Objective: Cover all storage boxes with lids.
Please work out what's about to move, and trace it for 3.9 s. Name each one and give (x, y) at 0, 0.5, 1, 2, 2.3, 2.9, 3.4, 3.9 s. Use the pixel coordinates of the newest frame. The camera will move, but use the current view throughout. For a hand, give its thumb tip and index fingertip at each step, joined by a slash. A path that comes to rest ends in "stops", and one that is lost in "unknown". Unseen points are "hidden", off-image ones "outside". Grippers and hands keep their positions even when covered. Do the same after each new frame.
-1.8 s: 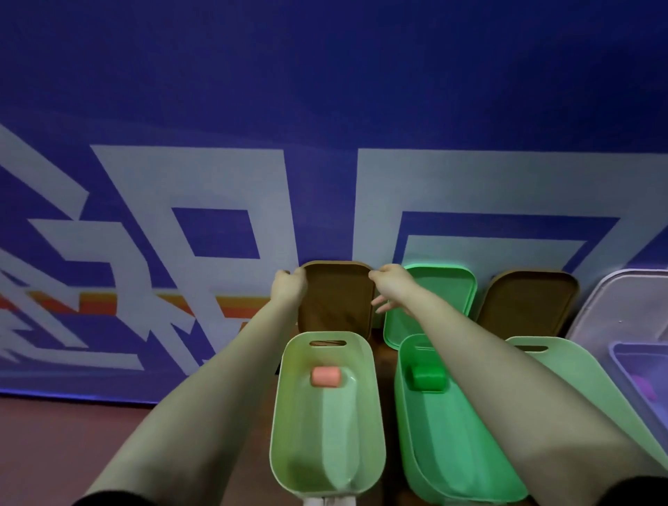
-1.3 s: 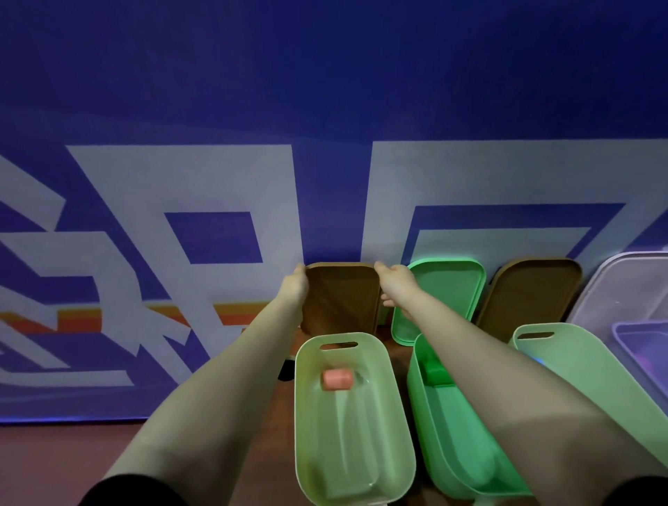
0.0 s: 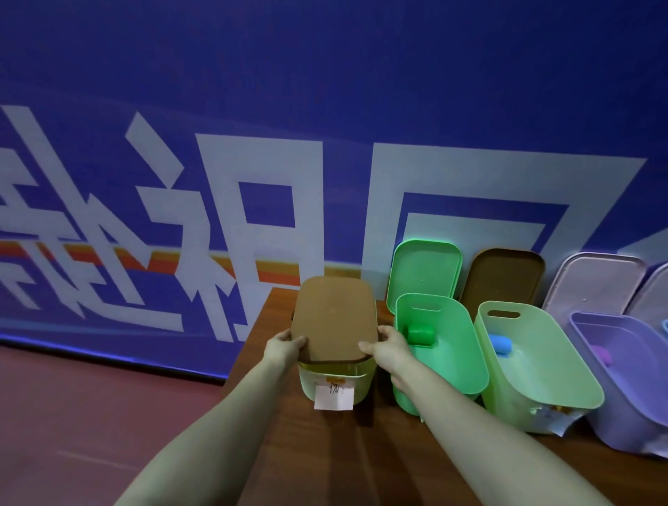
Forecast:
left hand: (305, 338)/(294, 333) (306, 354)/(299, 343) (307, 349)/(299, 339) (303, 325)/(307, 326) (318, 300)/(316, 300) (335, 294)/(326, 276) (346, 305)/(326, 278) (353, 296)/(337, 280)
right hand: (362, 347)/(377, 330) (363, 363)/(381, 345) (368, 360)/(382, 343) (363, 335)/(368, 314) (352, 321)/(365, 302) (349, 322)/(358, 285) (348, 329)/(358, 285) (374, 301)/(386, 278)

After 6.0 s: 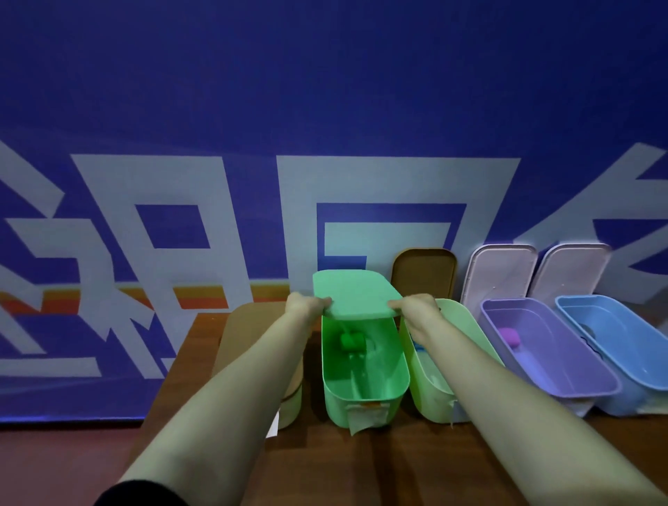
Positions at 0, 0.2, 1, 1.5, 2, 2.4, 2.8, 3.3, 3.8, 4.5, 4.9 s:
green box lid: (357, 293) (364, 315) (365, 346) (364, 348) (363, 348) (364, 348) (370, 348) stops
left hand: (331, 299)/(309, 304) (340, 330)/(322, 330) (345, 380)/(322, 361) (339, 385)/(318, 366) (333, 372)/(323, 332) (334, 348)/(330, 330) (351, 322)/(341, 293) (354, 323)/(341, 300) (353, 303)/(351, 286) (414, 265)/(395, 259) (394, 250)/(387, 265)
right hand: (384, 310)/(387, 307) (394, 342)/(393, 335) (393, 385)/(397, 369) (392, 388)/(400, 372) (402, 369)/(395, 358) (394, 343)/(395, 337) (378, 321)/(372, 301) (369, 323)/(370, 305) (398, 309)/(396, 292) (464, 281)/(465, 268) (447, 264)/(459, 264)

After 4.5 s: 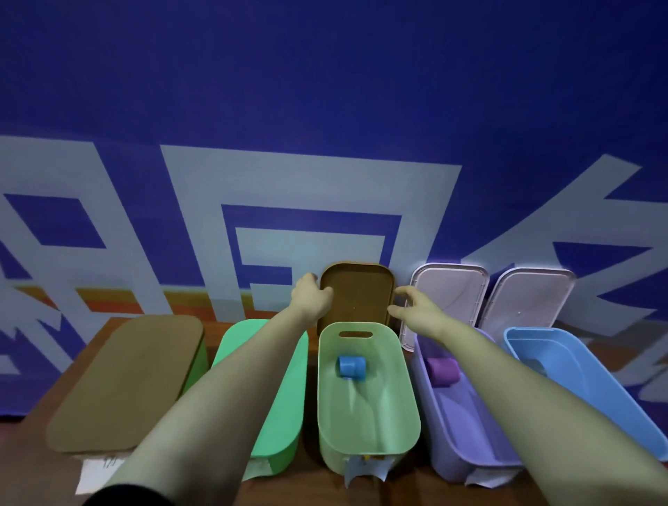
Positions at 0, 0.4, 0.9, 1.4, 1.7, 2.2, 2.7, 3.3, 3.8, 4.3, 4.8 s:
brown box lid: (356, 295) (357, 297) (362, 296) (362, 307) (369, 340) (367, 376) (367, 383) (367, 383) (367, 385) (364, 378) (364, 378)
left hand: (329, 286)/(314, 276) (319, 264)/(316, 279) (321, 267)/(327, 282) (327, 301)/(308, 298) (337, 364)/(322, 356) (334, 410)/(326, 395) (336, 424)/(327, 406) (329, 418)/(314, 396) (337, 389)/(329, 347) (354, 354)/(333, 320) (369, 385)/(335, 326)
right hand: (387, 309)/(395, 291) (381, 283)/(400, 283) (410, 265)/(401, 291) (395, 316)/(400, 310) (400, 387)/(408, 359) (407, 424)/(406, 394) (408, 427)/(416, 393) (405, 425)/(409, 396) (387, 391)/(403, 355) (371, 356)/(379, 324) (369, 360)/(376, 329)

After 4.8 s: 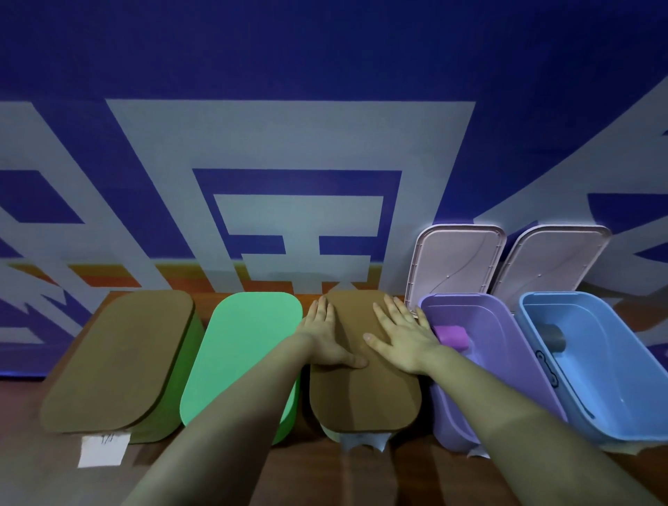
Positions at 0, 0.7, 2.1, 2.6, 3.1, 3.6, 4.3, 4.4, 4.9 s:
pale pink box lid: (455, 263) (455, 263) (461, 263) (481, 260) (497, 312) (505, 372) (505, 377) (506, 376) (515, 375)
left hand: (366, 360)/(331, 297) (364, 361)/(333, 299) (445, 233)/(419, 234) (448, 221)/(434, 231) (470, 336)/(434, 333) (473, 425)/(469, 419) (457, 413)/(435, 381) (466, 410)/(445, 352) (470, 336)/(442, 307)
right hand: (366, 334)/(375, 300) (366, 333)/(375, 300) (500, 258)/(499, 244) (523, 223)/(518, 232) (547, 335)/(551, 317) (562, 423)/(549, 395) (558, 424)/(562, 393) (558, 416)/(551, 377) (509, 337)/(509, 311)

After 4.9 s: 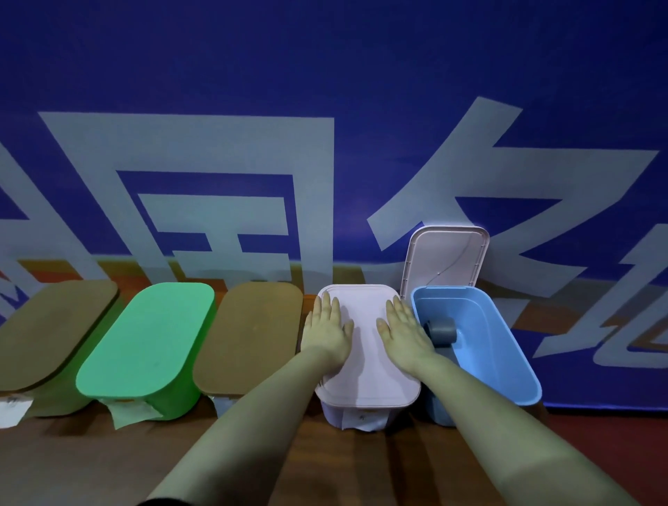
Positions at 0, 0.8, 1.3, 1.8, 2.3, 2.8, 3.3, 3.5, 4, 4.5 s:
pale pink box lid: (445, 260) (445, 260) (445, 260) (447, 258) (446, 250) (480, 256) (478, 317) (479, 333) (478, 344) (480, 346)
left hand: (348, 316)/(331, 293) (351, 319)/(335, 303) (380, 263)/(367, 256) (424, 245)/(409, 242) (418, 219)/(408, 229) (435, 242)/(429, 250) (442, 346)/(425, 338) (440, 365)/(431, 354) (435, 376)/(431, 373) (436, 381)/(431, 375)
right hand: (382, 318)/(391, 298) (383, 321)/(387, 312) (432, 267)/(435, 253) (471, 255)/(494, 244) (484, 243)/(481, 228) (528, 256)/(530, 253) (528, 351)/(521, 338) (533, 364)/(527, 347) (536, 373)/(527, 354) (535, 374)/(530, 356)

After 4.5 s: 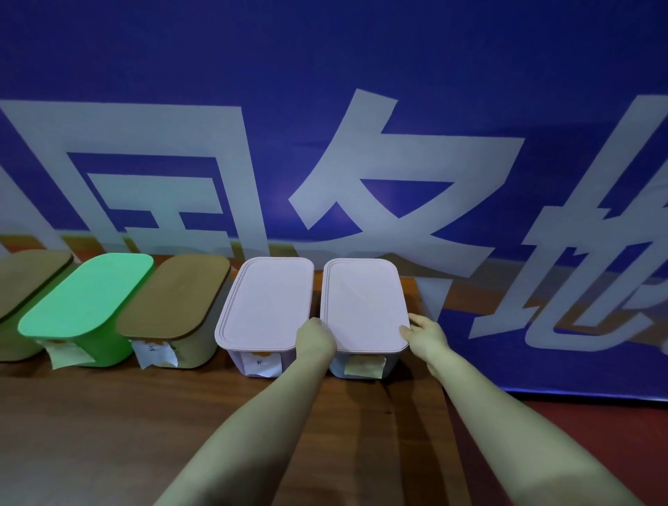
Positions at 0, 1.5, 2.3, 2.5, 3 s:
left hand: (319, 332)/(321, 329) (353, 299)/(333, 279) (353, 266)/(349, 246) (356, 270)/(347, 254) (355, 273)/(351, 255)
right hand: (404, 328)/(409, 316) (378, 303)/(393, 283) (376, 269)/(380, 251) (376, 272)/(381, 256) (377, 275)/(375, 257)

